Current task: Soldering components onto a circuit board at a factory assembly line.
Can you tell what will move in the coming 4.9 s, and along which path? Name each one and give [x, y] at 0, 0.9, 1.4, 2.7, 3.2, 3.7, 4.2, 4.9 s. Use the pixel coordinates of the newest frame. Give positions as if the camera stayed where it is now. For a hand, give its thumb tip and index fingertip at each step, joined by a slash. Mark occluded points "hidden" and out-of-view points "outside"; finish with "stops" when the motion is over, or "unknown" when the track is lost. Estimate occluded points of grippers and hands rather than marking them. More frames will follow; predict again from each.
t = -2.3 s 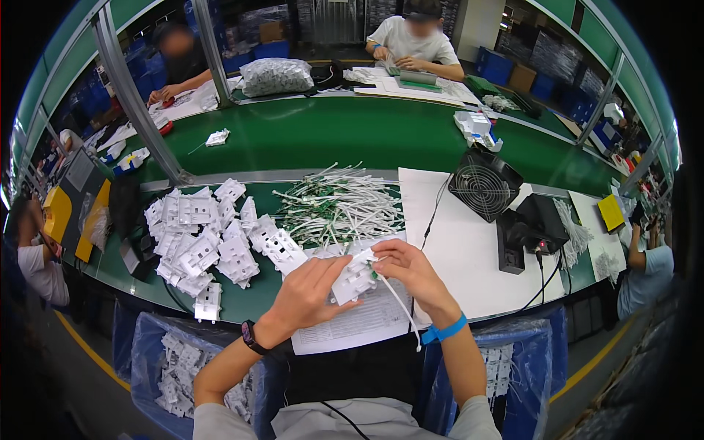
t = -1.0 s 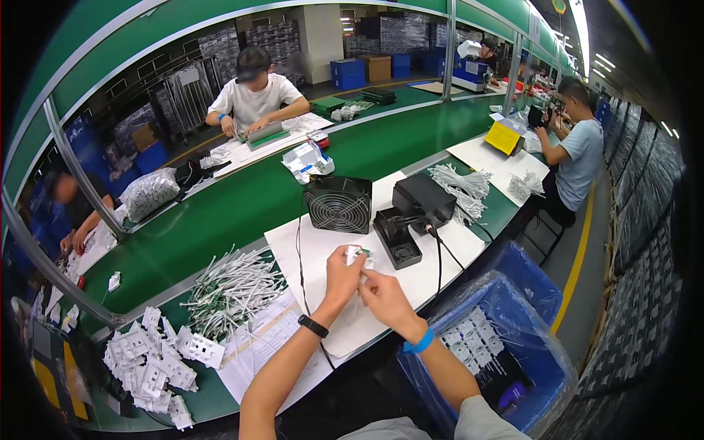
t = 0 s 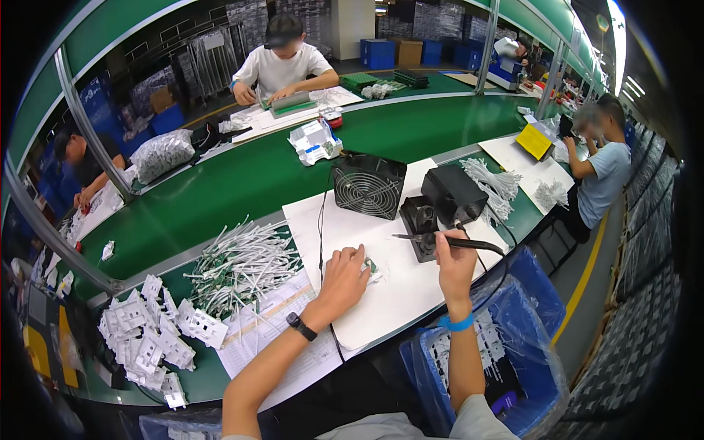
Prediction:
black soldering iron: [449, 240] [425, 262] [422, 261] [427, 268] [416, 273] [414, 268] [428, 263] [425, 271]
left hand: [366, 271]/[360, 247] [359, 293]/[364, 269] unknown
right hand: [437, 236]/[437, 236] [412, 255]/[419, 257] [409, 255]/[415, 257] [414, 260]/[423, 262] [399, 270]/[408, 268] [403, 263]/[410, 265] [415, 255]/[423, 259] [414, 266]/[421, 265]

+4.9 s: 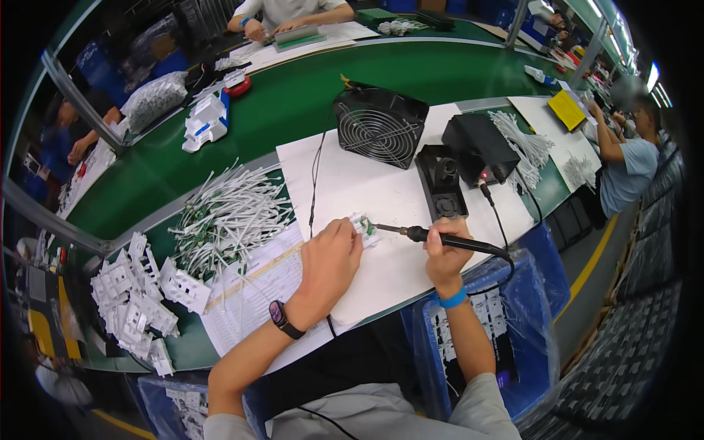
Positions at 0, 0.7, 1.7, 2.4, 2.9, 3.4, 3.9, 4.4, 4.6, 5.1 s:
white plastic housing with green circuit board: [364, 230] [359, 241] [356, 232] [353, 234] [355, 233] [355, 234] [355, 235] [353, 238] [351, 242] [298, 229]
black soldering iron: [438, 236] [448, 229] [433, 226] [429, 223] [444, 230] [438, 231] [471, 225] [486, 174] [467, 165] [470, 166]
left hand: [356, 237]/[350, 233] [357, 239]/[357, 233] [381, 256]/[366, 234] stops
right hand: [426, 230]/[434, 230] [445, 220]/[451, 224] [423, 221]/[428, 222] [422, 214]/[428, 218] [438, 221]/[445, 225] [432, 220]/[440, 226] [475, 211]/[473, 220] [475, 161]/[478, 167] [456, 157]/[460, 162] [456, 162]/[468, 156]

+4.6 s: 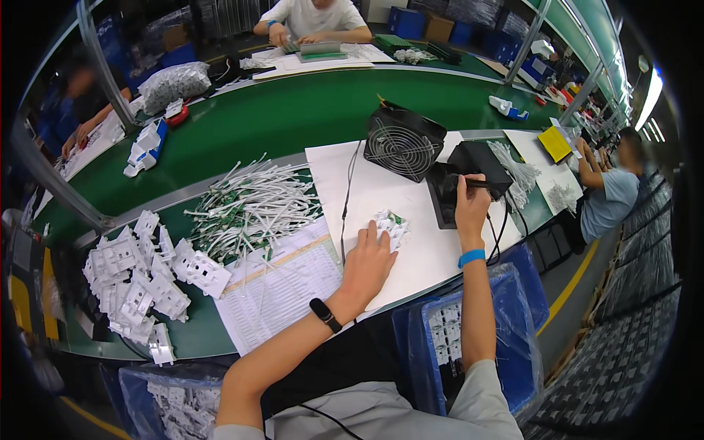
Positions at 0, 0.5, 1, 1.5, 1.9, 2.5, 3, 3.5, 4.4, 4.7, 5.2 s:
white plastic housing with green circuit board: [391, 229] [351, 209] [197, 146] [103, 193] stops
white plastic housing: [204, 272] [204, 272] [204, 272] [204, 272] [216, 279] [235, 270] [260, 286] [274, 277] [284, 251] [287, 263] [282, 267]
small green circuit board with white wire: hidden hidden hidden hidden [239, 223] [361, 170] [293, 260] [311, 257] [319, 243] [318, 244] [300, 248]
left hand: [392, 253]/[381, 233] [390, 231]/[376, 207] [207, 155]/[191, 149] [207, 256]/[196, 242] [222, 301]/[215, 259] [214, 265]/[256, 248] [227, 268]/[283, 257] [293, 304]/[268, 247] [283, 262]/[270, 209] [282, 269]/[280, 223] [283, 274]/[281, 229]
right hand: [461, 176]/[463, 181] [460, 181]/[469, 176] [440, 254]/[437, 255] [344, 303]/[339, 284] [242, 247]/[234, 236] [350, 179]/[341, 150] [300, 266]/[281, 241] [318, 264]/[305, 242] [319, 248]/[310, 256] [322, 247]/[321, 235] [307, 255]/[304, 240]

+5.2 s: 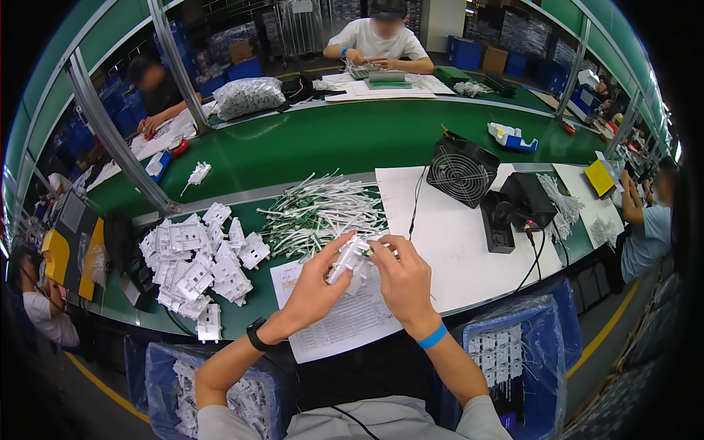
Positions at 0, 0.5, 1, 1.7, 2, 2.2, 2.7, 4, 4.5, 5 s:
black soldering iron: [519, 218] [519, 218] [519, 218] [519, 218] [517, 215] [519, 216] [520, 244] [498, 255] [495, 257] [493, 258]
white plastic housing: [352, 263] [352, 269] [355, 282] [421, 227] [419, 254] [427, 269] [444, 253] stops
small green circuit board with white wire: [367, 251] [368, 256] [372, 281] [430, 223] [430, 246] [440, 261] [449, 247] [447, 249] stops
left hand: [349, 272]/[352, 233] [352, 275]/[353, 238] [367, 279]/[369, 256] [429, 227]/[419, 219] [429, 251]/[423, 241] [437, 266]/[432, 253] [446, 250]/[443, 229] [425, 269]/[447, 252] stops
right hand: [373, 259]/[373, 244] [372, 259]/[372, 248] [373, 275]/[372, 276] [423, 260]/[421, 253] [506, 221]/[510, 219] [509, 212]/[512, 210] [510, 234]/[509, 232] [493, 246]/[494, 246] [491, 249]/[493, 249] [487, 251]/[488, 250]

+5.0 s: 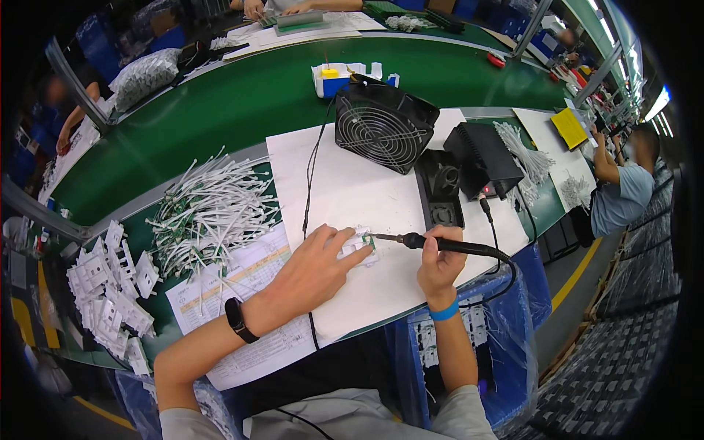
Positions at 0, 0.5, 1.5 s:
right hand: [424, 237]/[426, 235] [413, 248]/[420, 245] [422, 244]/[427, 241]

